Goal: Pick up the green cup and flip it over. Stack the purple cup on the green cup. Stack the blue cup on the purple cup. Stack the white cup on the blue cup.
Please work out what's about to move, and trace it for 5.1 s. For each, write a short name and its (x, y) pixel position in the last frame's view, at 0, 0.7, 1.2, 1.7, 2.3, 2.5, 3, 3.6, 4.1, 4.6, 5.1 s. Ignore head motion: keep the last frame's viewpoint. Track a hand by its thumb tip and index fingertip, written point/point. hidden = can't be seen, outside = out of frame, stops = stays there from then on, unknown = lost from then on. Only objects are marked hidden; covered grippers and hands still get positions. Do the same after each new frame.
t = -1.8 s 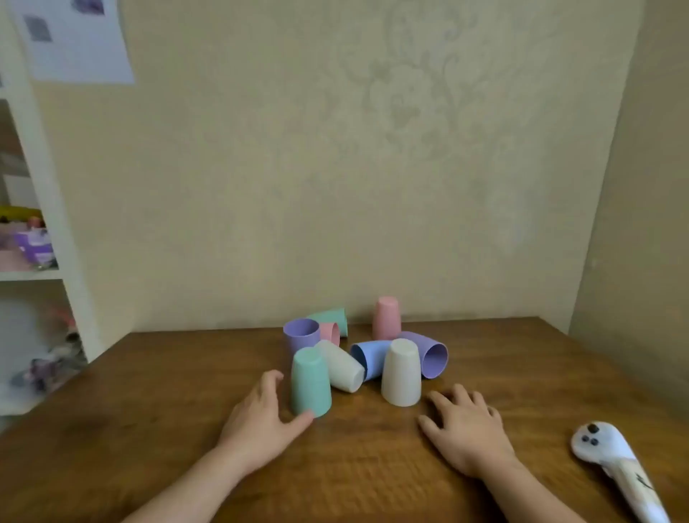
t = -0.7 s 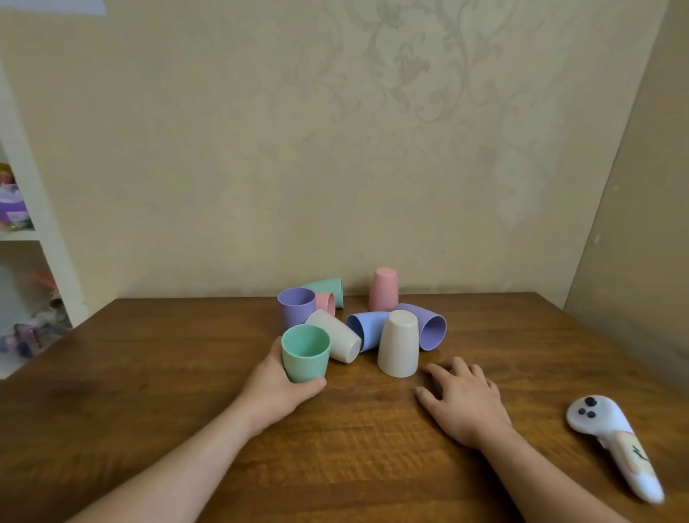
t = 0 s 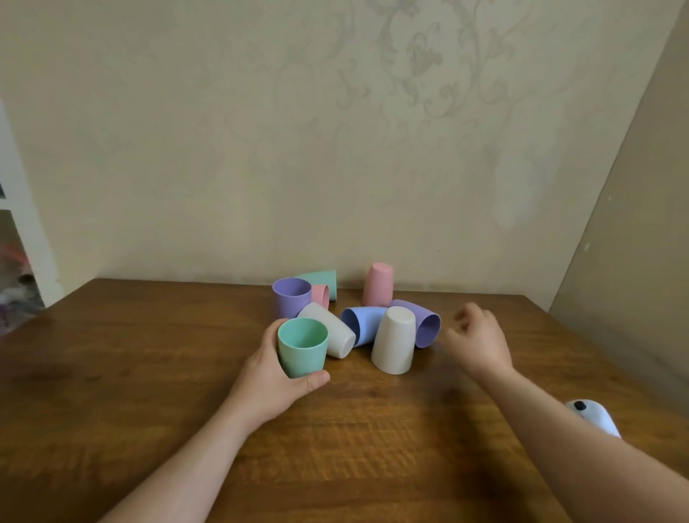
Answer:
green plastic cup: (303, 350) (303, 350) (305, 351) (301, 358) (306, 361) (305, 361) (304, 362) (304, 360) (301, 362) (304, 369) (303, 362)
purple plastic cup: (421, 324) (434, 324) (432, 267) (304, 316) (307, 323) (307, 322) (306, 322) (305, 327) (299, 334) (305, 340) (304, 332)
blue plastic cup: (362, 325) (362, 325) (362, 325) (362, 325) (362, 325) (348, 324) (372, 269) (306, 271) (302, 296) (308, 303) (307, 295)
white plastic cup: (394, 341) (394, 341) (394, 341) (394, 341) (394, 341) (394, 341) (394, 341) (394, 341) (394, 341) (385, 357) (378, 350)
left hand: (327, 375)/(290, 318) (326, 376)/(290, 334) (328, 375)/(294, 330) (328, 376)/(299, 334) (331, 379)/(300, 333) (329, 377)/(299, 332) (329, 378)/(299, 331) (331, 375)/(298, 332) (326, 369)/(293, 323) (326, 374)/(287, 323) (327, 372)/(288, 321)
right hand: (452, 330)/(453, 322) (427, 323)/(455, 295) (422, 256)/(470, 239) (288, 328)/(320, 296) (354, 296)/(350, 279) (362, 332)/(342, 317) (360, 272)/(387, 240) (304, 270)/(324, 236) (286, 309)/(319, 268) (399, 375)/(373, 325) (373, 377)/(386, 327)

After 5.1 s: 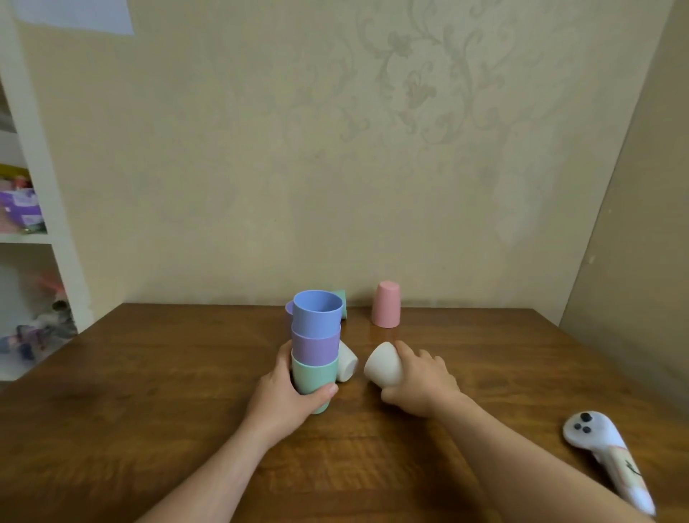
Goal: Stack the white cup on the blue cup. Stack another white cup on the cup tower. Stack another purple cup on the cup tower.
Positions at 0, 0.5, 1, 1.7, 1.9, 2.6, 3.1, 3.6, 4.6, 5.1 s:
green plastic cup: (315, 378) (315, 381) (315, 382) (389, 366) (385, 363) (392, 362) (387, 362) (388, 362) (377, 369) (356, 379)
purple plastic cup: (315, 349) (316, 353) (309, 357) (394, 341) (388, 338) (395, 338) (390, 338) (390, 338) (384, 333) (362, 340)
blue plastic cup: (317, 315) (316, 319) (313, 318) (401, 313) (398, 311) (408, 312) (405, 310) (406, 309) (393, 303) (372, 311)
white plastic cup: (385, 366) (342, 249) (313, 291) (399, 284) (394, 281) (401, 282) (399, 281) (397, 286) (388, 282) (365, 287)
white plastic cup: (346, 362) (346, 362) (346, 362) (346, 362) (337, 354) (323, 356) (415, 208) (404, 253) (393, 250) (371, 252)
purple plastic cup: (290, 310) (290, 310) (290, 310) (290, 310) (290, 310) (290, 310) (290, 310) (290, 310) (292, 338) (344, 192)
left hand: (337, 387)/(300, 339) (340, 389)/(303, 337) (341, 396)/(310, 341) (318, 337)/(288, 338) (330, 342)/(301, 346) (327, 371)/(295, 331) (412, 222)/(385, 190) (387, 297)/(361, 256) (304, 325)/(279, 315) (333, 173)/(314, 175)
right hand: (382, 392)/(393, 344) (323, 252)/(345, 239) (288, 333)/(312, 296) (367, 365)/(400, 327) (362, 368)/(395, 335) (370, 354)/(404, 325) (368, 355)/(397, 328) (367, 354)/(397, 326) (361, 343)/(394, 305) (337, 345)/(368, 313)

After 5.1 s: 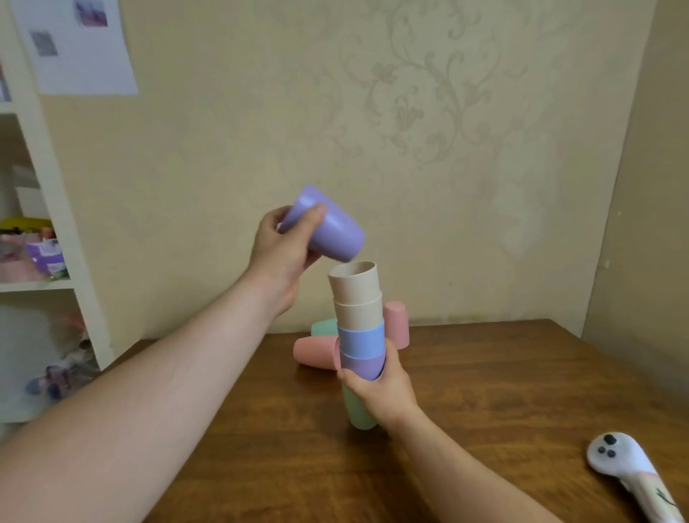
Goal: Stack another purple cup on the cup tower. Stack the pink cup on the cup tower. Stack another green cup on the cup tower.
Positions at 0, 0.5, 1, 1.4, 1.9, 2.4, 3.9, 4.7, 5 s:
green plastic cup: (360, 408) (357, 405) (290, 411) (261, 406) (276, 403) (310, 396) (305, 391) (351, 383) (354, 382)
purple plastic cup: (364, 367) (361, 366) (284, 374) (255, 364) (270, 363) (305, 356) (309, 361) (351, 355) (355, 356)
blue plastic cup: (362, 342) (358, 341) (279, 353) (249, 345) (266, 346) (301, 338) (316, 342) (362, 325) (368, 326)
white plastic cup: (358, 315) (356, 315) (272, 327) (241, 317) (261, 320) (297, 313) (301, 311) (366, 301) (373, 303)
white plastic cup: (354, 284) (358, 290) (263, 299) (234, 290) (255, 293) (293, 288) (298, 286) (371, 275) (378, 278)
purple plastic cup: (326, 225) (340, 253) (245, 267) (209, 262) (233, 265) (276, 259) (265, 256) (348, 247) (369, 245)
pink plastic cup: (318, 352) (318, 352) (318, 352) (261, 371) (312, 387) (391, 383) (269, 224) (347, 222) (371, 218)
green plastic cup: (324, 329) (324, 329) (324, 329) (324, 329) (324, 329) (324, 329) (324, 329) (315, 350) (324, 360)
left hand: (318, 206)/(302, 208) (369, 262)/(332, 232) (305, 381)/(291, 352) (277, 366)/(255, 343) (296, 365)/(270, 338) (332, 353)/(294, 324) (323, 314)/(282, 271) (320, 373)/(324, 325) (334, 384)/(329, 339)
right hand: (338, 374)/(369, 338) (333, 375)/(362, 336) (317, 389)/(310, 360) (274, 403)/(296, 357) (361, 373)/(342, 371) (411, 363)/(401, 371) (277, 237)/(303, 208) (340, 337)/(363, 307) (347, 340)/(370, 310)

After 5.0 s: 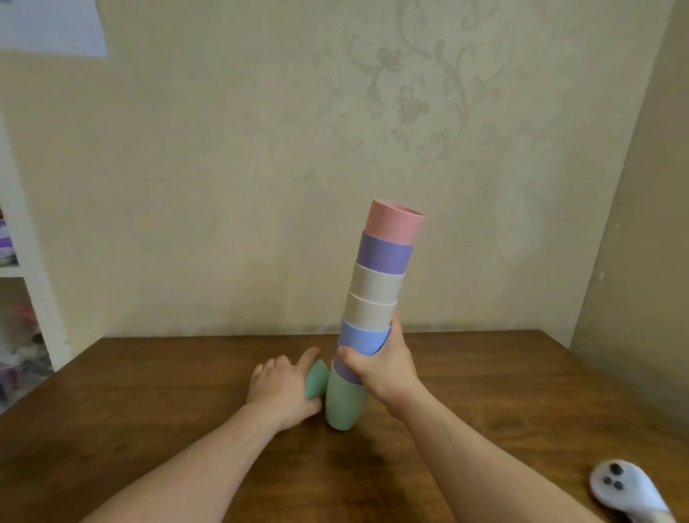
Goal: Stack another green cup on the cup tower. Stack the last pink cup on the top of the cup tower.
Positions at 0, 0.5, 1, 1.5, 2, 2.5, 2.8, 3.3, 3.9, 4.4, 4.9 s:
green plastic cup: (346, 401) (339, 409) (339, 409) (339, 408) (339, 409) (342, 401) (343, 399) (341, 404) (342, 414) (346, 415) (339, 367)
purple plastic cup: (348, 371) (332, 379) (332, 378) (333, 379) (332, 380) (345, 371) (346, 370) (344, 371) (344, 378) (346, 371) (340, 344)
blue plastic cup: (363, 338) (339, 344) (338, 343) (340, 344) (341, 346) (353, 347) (353, 348) (352, 348) (352, 352) (344, 348) (339, 323)
white plastic cup: (369, 313) (338, 318) (339, 320) (339, 319) (347, 319) (345, 319) (343, 321) (342, 319) (345, 322) (342, 322) (339, 300)
white plastic cup: (376, 285) (339, 288) (338, 291) (338, 291) (343, 287) (342, 292) (343, 295) (341, 293) (341, 294) (341, 295) (338, 275)
purple plastic cup: (384, 254) (338, 258) (338, 259) (336, 260) (340, 260) (341, 260) (341, 263) (340, 262) (340, 264) (341, 261) (337, 249)
pink plastic cup: (394, 222) (339, 223) (340, 223) (344, 232) (340, 228) (342, 227) (341, 230) (340, 230) (339, 232) (343, 232) (337, 221)
green plastic cup: (315, 380) (273, 386) (293, 128) (338, 186) (342, 189) (342, 191) (341, 191) (340, 191) (340, 195) (343, 197) (336, 191)
pink plastic cup: (385, 332) (385, 332) (385, 332) (385, 332) (385, 332) (385, 332) (381, 343) (404, 361) (351, 124) (345, 157) (338, 157)
left hand: (321, 399)/(317, 347) (287, 410)/(283, 338) (315, 122)/(257, 108) (366, 200)/(322, 161) (373, 282)/(324, 228) (368, 299)/(341, 278) (366, 301)/(339, 281) (369, 302)/(339, 279) (374, 315)/(336, 283) (373, 383)/(338, 334) (351, 392)/(337, 360)
right hand: (339, 353)/(366, 320) (321, 361)/(339, 322) (321, 362)/(339, 324) (321, 362)/(339, 324) (319, 361)/(341, 317) (384, 321)/(382, 298) (394, 341)/(370, 316) (393, 384)/(411, 358) (325, 130)/(373, 74) (323, 281)/(355, 217) (330, 380)/(342, 346)

